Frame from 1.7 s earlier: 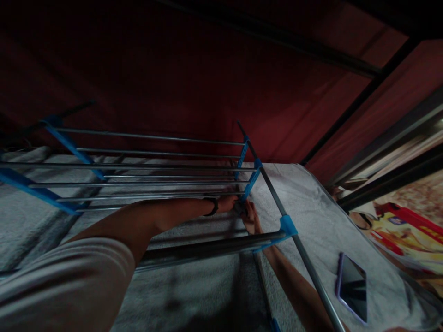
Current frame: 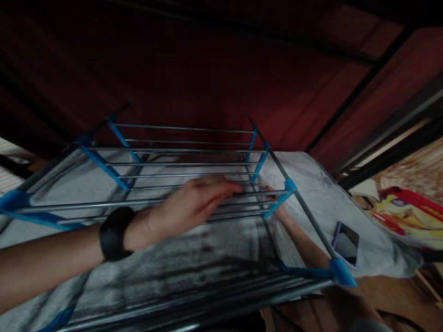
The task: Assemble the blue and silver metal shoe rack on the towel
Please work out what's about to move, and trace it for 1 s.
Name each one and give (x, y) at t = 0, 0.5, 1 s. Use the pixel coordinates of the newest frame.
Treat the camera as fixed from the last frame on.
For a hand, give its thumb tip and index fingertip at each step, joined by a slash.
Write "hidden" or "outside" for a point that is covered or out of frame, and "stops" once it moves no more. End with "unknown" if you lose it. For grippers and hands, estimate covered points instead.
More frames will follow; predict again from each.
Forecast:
right hand: (267, 194)/(263, 193) (267, 221)/(263, 216) (262, 221)/(259, 214)

